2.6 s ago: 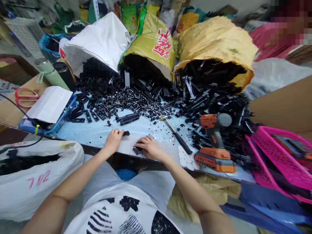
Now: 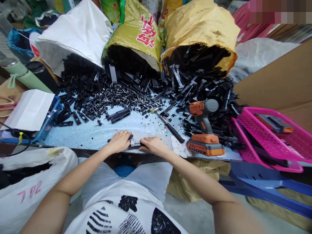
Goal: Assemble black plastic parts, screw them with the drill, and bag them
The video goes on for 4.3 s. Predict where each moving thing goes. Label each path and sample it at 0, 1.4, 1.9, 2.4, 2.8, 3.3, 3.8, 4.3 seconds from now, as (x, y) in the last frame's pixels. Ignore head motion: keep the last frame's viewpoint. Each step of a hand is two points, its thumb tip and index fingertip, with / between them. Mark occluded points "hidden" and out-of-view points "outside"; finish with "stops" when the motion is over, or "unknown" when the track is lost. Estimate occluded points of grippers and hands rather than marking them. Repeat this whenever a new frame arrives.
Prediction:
black slotted plastic body: (126, 140) (124, 138) (124, 139) (125, 139) (124, 139) (126, 140) (128, 148) (136, 180)
long black plastic arm: (141, 144) (141, 143) (141, 143) (141, 143) (138, 144) (140, 145) (141, 151) (143, 185)
left hand: (130, 140)/(132, 134) (106, 128)/(107, 127) (112, 138)/(114, 133) (113, 139)/(116, 135) (114, 139)/(116, 134) (135, 146)/(132, 137) (131, 142)/(124, 144) (129, 181)/(137, 162)
right hand: (140, 148)/(143, 145) (147, 117)/(145, 116) (142, 122)/(139, 121) (137, 138)/(136, 134) (137, 143)/(134, 138) (137, 145)/(133, 137) (141, 154)/(149, 148) (135, 155)/(120, 151)

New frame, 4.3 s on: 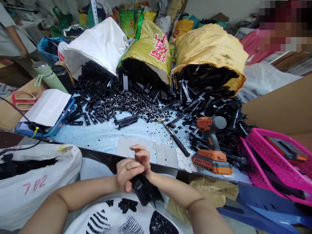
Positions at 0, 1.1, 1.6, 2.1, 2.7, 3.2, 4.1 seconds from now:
black slotted plastic body: (141, 187) (134, 124) stops
black slotted plastic body: hidden (153, 94) (163, 103) (138, 143) (138, 138) (135, 143) (128, 143)
left hand: (135, 186)/(142, 168) (100, 116)/(100, 113) (90, 118)/(85, 116) (126, 142)/(126, 138) (130, 140)/(132, 133) (127, 140)/(128, 130) (138, 148)/(140, 143)
right hand: (143, 160)/(128, 155) (151, 97)/(155, 99) (159, 111)/(161, 110) (139, 150)/(138, 142) (135, 141)/(132, 130) (145, 128)/(142, 122) (147, 156)/(149, 154)

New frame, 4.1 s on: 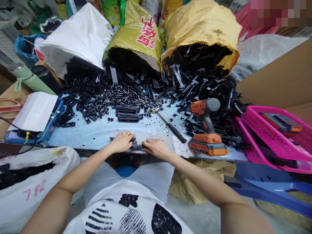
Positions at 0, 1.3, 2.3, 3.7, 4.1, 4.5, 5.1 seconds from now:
black slotted plastic body: (123, 138) (128, 138) (128, 138) (142, 184) (131, 136) (128, 125) (128, 125)
long black plastic arm: (140, 147) (144, 141) (143, 141) (155, 187) (139, 138) hidden hidden
black slotted plastic body: hidden hidden hidden hidden (149, 93) (147, 86) (135, 139)
left hand: (133, 142)/(135, 137) (120, 123)/(121, 120) (117, 139)/(120, 135) (128, 174)/(141, 173) (138, 141)/(139, 133) (95, 114)/(92, 112) (106, 128)/(104, 122)
right hand: (143, 149)/(145, 146) (146, 140)/(148, 137) (142, 133)/(142, 134) (153, 168)/(138, 163) (145, 106)/(147, 102) (147, 93)/(149, 90) (139, 140)/(135, 132)

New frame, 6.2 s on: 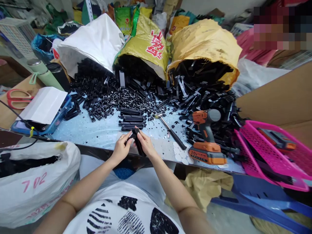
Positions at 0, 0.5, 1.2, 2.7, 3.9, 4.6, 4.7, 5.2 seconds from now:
black slotted plastic body: (139, 143) (135, 138) (136, 143) (124, 143) (130, 140) stops
short black plastic arm: (131, 136) (130, 135) hidden hidden (124, 146) stops
left hand: (131, 139)/(133, 132) (128, 138)/(131, 130) (131, 143)/(137, 139) (134, 151)/(133, 139) (120, 117)/(122, 114) (118, 137)/(117, 134) (118, 138)/(119, 135) (119, 141)/(123, 137)
right hand: (138, 135)/(136, 127) (132, 140)/(131, 128) unknown

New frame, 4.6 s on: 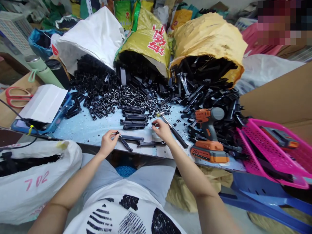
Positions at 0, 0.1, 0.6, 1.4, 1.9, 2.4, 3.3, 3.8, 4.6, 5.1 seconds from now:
black slotted plastic body: (132, 138) (132, 138) (132, 139) (138, 152) (148, 193) (157, 180) (135, 132) (131, 132) stops
long black plastic arm: (151, 144) (151, 144) (151, 144) (152, 154) (170, 191) (170, 185) hidden hidden hidden hidden
black slotted plastic body: hidden hidden hidden hidden hidden hidden (142, 86) (150, 93) (158, 139) (156, 146)
left hand: (119, 135)/(119, 133) (119, 136)/(121, 133) (121, 140)/(124, 135) (141, 147)/(135, 149) (144, 174)/(145, 182) (149, 186)/(159, 158) (134, 130)/(132, 119) (87, 105)/(88, 104) (136, 144)/(139, 143) (134, 143)/(134, 139)
right hand: (154, 127)/(152, 124) (152, 127)/(152, 125) (145, 137)/(143, 136) (153, 159)/(159, 154) (167, 182)/(157, 182) (157, 152)/(157, 140) (145, 89)/(147, 91) (153, 100)/(156, 99) (157, 139)/(157, 130) (158, 151)/(156, 143)

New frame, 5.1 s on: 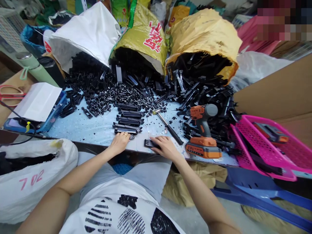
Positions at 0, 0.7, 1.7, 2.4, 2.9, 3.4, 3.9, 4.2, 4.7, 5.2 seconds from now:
black slotted plastic body: (151, 144) (137, 139) (134, 140) (127, 139) (125, 140) (123, 142) (120, 142) (127, 140) stops
short black plastic arm: (131, 137) (131, 135) hidden hidden hidden hidden hidden (116, 150) stops
long black plastic arm: hidden hidden (162, 99) (161, 100) (151, 121) (139, 148) (137, 149) (141, 145) (146, 145) (146, 145)
left hand: (130, 140)/(130, 137) (131, 138)/(134, 130) (127, 141)/(135, 137) (131, 141)/(135, 136) (127, 141)/(132, 137) (138, 152)/(134, 138) (135, 151)/(132, 142) (128, 125)/(129, 122) (113, 118)/(112, 118) (116, 136)/(115, 135)
right hand: (154, 148)/(151, 140) (138, 141)/(135, 129) (169, 97)/(172, 95) (169, 102)/(164, 99) (150, 126)/(150, 120) (140, 150)/(142, 147) (139, 148)/(140, 145) (142, 146)/(143, 143) (149, 117)/(149, 114) (142, 130)/(143, 130)

